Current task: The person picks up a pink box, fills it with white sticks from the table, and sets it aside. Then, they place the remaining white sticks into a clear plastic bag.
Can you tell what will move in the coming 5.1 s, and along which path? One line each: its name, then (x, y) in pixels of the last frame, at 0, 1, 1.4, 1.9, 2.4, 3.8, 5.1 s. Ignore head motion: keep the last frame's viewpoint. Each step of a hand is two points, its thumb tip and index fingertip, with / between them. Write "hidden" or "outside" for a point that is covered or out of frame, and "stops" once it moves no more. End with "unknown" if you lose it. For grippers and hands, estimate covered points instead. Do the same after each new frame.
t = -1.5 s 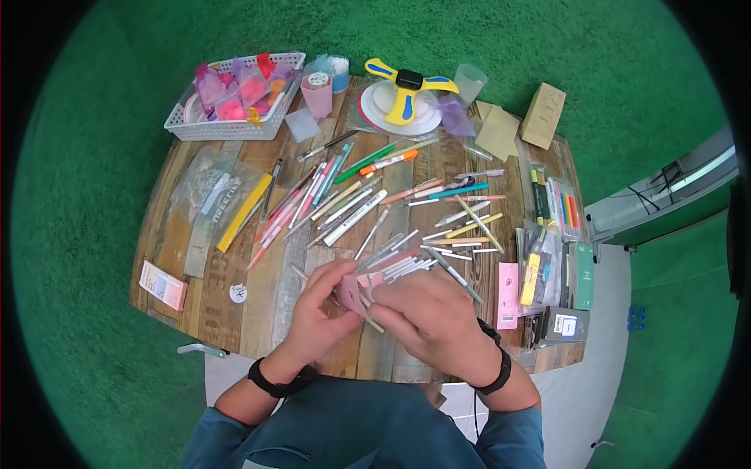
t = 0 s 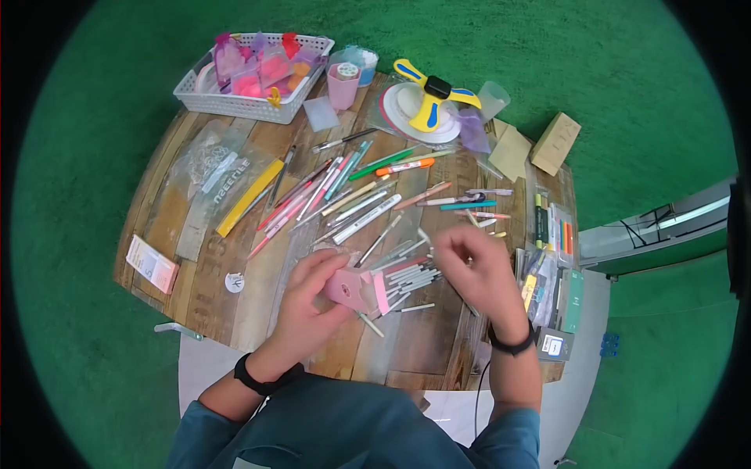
pink box: (356, 291) (356, 294) (359, 298) (364, 301) (361, 291) (364, 303) (328, 301)
white stick: (424, 236) (380, 311) (395, 316) hidden hidden hidden hidden
white stick: (498, 268) (498, 268) (498, 268) (498, 268) hidden (417, 364) hidden
left hand: (346, 307)/(345, 260) (365, 323)/(359, 268) (360, 322)/(361, 271) (363, 325)/(364, 272) (360, 316)/(356, 259) (361, 330)/(359, 273) (337, 331)/(331, 273)
right hand: (439, 257)/(440, 252) (389, 327)/(393, 311) (394, 333)/(395, 312) (395, 343)/(394, 312) (493, 256)/(491, 245) (456, 366)/(456, 365) (461, 292)/(464, 282)

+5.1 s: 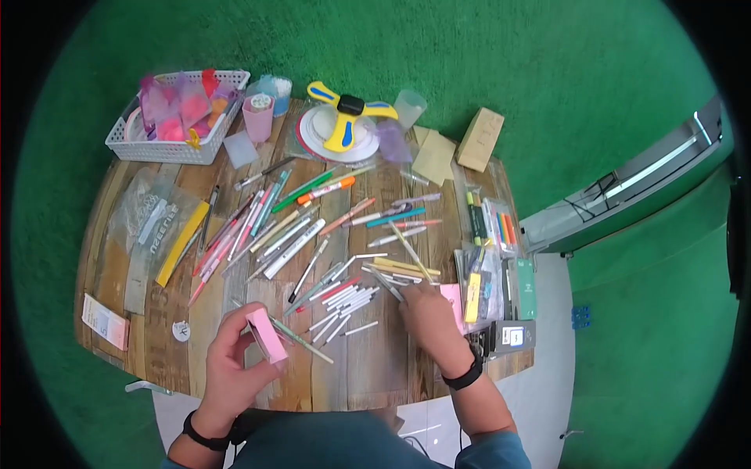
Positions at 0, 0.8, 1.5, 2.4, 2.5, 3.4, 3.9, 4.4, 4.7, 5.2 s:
pink box: (265, 337) (263, 330) (280, 332) (314, 326) (322, 338) (324, 353) (315, 352) (327, 361) (246, 282) (260, 312)
white stick: hidden (395, 285) (391, 285) (389, 346) (388, 349) (337, 354) hidden hidden hidden hidden
left hand: (281, 365)/(262, 308) (274, 350)/(257, 293) (287, 354)/(274, 302) (319, 362)/(310, 306) (318, 362)/(310, 310) (324, 373)/(320, 318) (322, 373)/(315, 318) (322, 373)/(328, 328) (271, 321)/(246, 262) (272, 342)/(254, 288)
right hand: (404, 304)/(404, 293) (411, 285)/(417, 284) (408, 285)/(417, 286) (400, 353)/(402, 352) (403, 356)/(404, 353) (363, 369)/(346, 339) (340, 368)/(335, 349) (346, 366)/(347, 353) (388, 331)/(386, 324) (382, 337)/(387, 332)

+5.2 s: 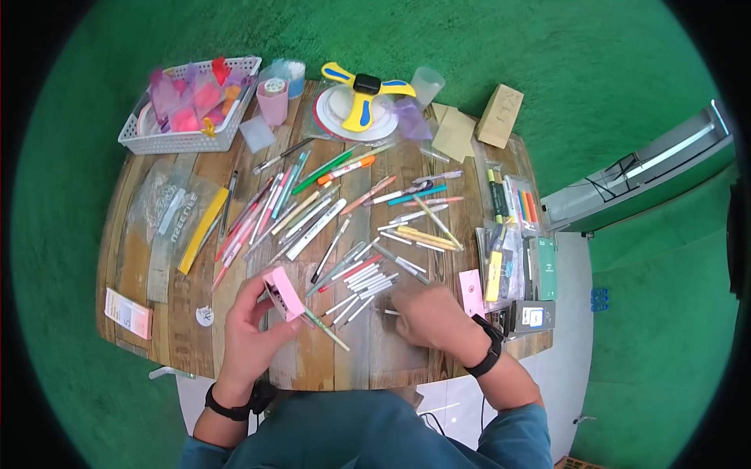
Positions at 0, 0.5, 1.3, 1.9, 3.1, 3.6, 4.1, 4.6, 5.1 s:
pink box: (283, 294) (359, 352) (361, 348) (354, 347) (341, 343) (337, 344) (342, 334) (349, 330) (350, 332)
white stick: (392, 312) (426, 371) (384, 350) hidden (359, 351) hidden hidden hidden hidden
left hand: (295, 323)/(276, 271) (342, 364)/(350, 323) (350, 370)/(359, 319) (344, 364)/(357, 318) (330, 366)/(345, 317) (334, 366)/(346, 317) (338, 357)/(341, 307) (339, 354)/(342, 304) (338, 350)/(341, 305)
right hand: (403, 316)/(409, 312) (442, 378)/(441, 379) (399, 373)/(395, 356) (391, 361)/(386, 342) (378, 366)/(371, 352) (369, 352)/(361, 333) (361, 360)/(362, 327) (369, 366)/(372, 326) (373, 351)/(380, 309)

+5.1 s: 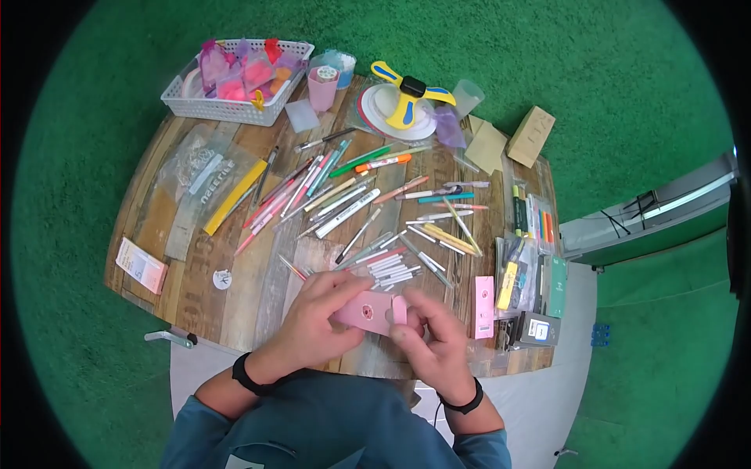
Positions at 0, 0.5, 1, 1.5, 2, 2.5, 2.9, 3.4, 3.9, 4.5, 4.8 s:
pink box: (371, 312) (385, 323) (428, 337) (464, 303) (481, 306) (488, 308) stops
clear plastic bag: hidden hidden hidden hidden hidden hidden hidden hidden (501, 145) (387, 301) (390, 307)
left hand: (356, 328)/(367, 283) (376, 343)/(389, 298) (424, 374)/(443, 313) (480, 322)/(468, 278) (489, 349)/(496, 318) (465, 347)/(469, 317) (415, 355)/(430, 320) (407, 343)/(418, 312) (406, 339)/(416, 298) (370, 313)/(373, 307) (377, 333)/(374, 327)
right hand: (392, 331)/(406, 289) (415, 339)/(424, 323) (461, 341)/(461, 329) (468, 368)/(484, 345) (482, 348)/(492, 335) (529, 326)/(529, 315) (487, 158)/(488, 155) (469, 154)/(476, 155) (501, 163)/(505, 162) (410, 311)/(404, 272) (423, 313)/(417, 285)

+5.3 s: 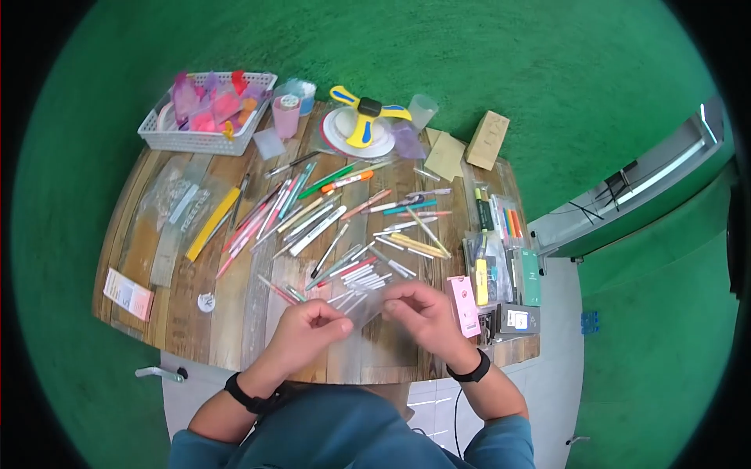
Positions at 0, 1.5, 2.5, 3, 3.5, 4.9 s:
clear plastic bag: (366, 305) (309, 256) (348, 277) (344, 285) (301, 256) (351, 314)
white stick: hidden hidden hidden (341, 303) (382, 288) (360, 308)
left hand: (348, 325)/(346, 323) (290, 267)/(297, 267) (325, 294)/(331, 296) (320, 294)/(325, 293) (280, 266)/(288, 265) (331, 320)/(336, 320)
right hand: (390, 306)/(384, 296) (375, 285)/(376, 279) (366, 260)/(362, 244) (369, 300)/(368, 296) (401, 294)/(395, 280) (382, 323)/(348, 282)

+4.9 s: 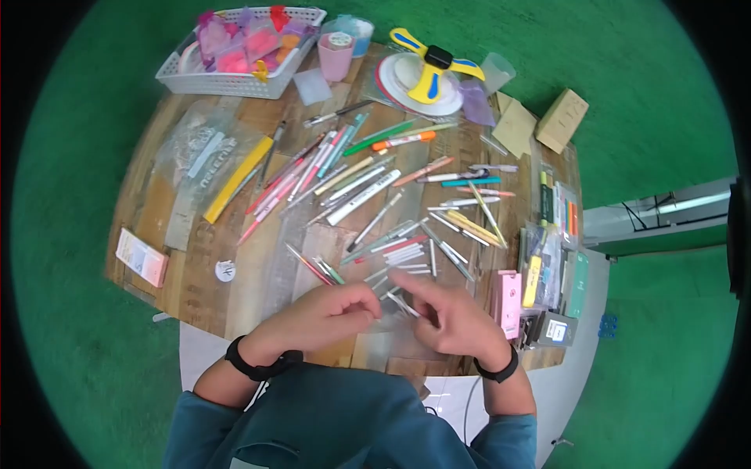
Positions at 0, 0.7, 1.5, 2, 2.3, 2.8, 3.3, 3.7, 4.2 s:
clear plastic bag: (392, 310) (375, 278) (406, 310) (398, 305) (393, 306) (397, 309) (399, 296) stops
white stick: (414, 272) (414, 266) (437, 287) (392, 305) (393, 305) (399, 314) (400, 301) (402, 305) (397, 310)
left hand: (367, 314)/(373, 313) (346, 290)/(355, 288) (377, 316)/(383, 315) (375, 302)/(383, 301) (380, 296)/(387, 297) (377, 320)/(387, 305) (381, 312)/(389, 307) (380, 305)/(388, 301) (379, 298)/(387, 298)
right hand: (424, 324)/(394, 273) (429, 300)/(426, 281) (444, 286)/(454, 270) (418, 305)/(411, 291) (408, 307)/(404, 286) (410, 316)/(409, 309) (411, 308)/(405, 290) (425, 302)/(410, 291) (422, 313)/(411, 299)

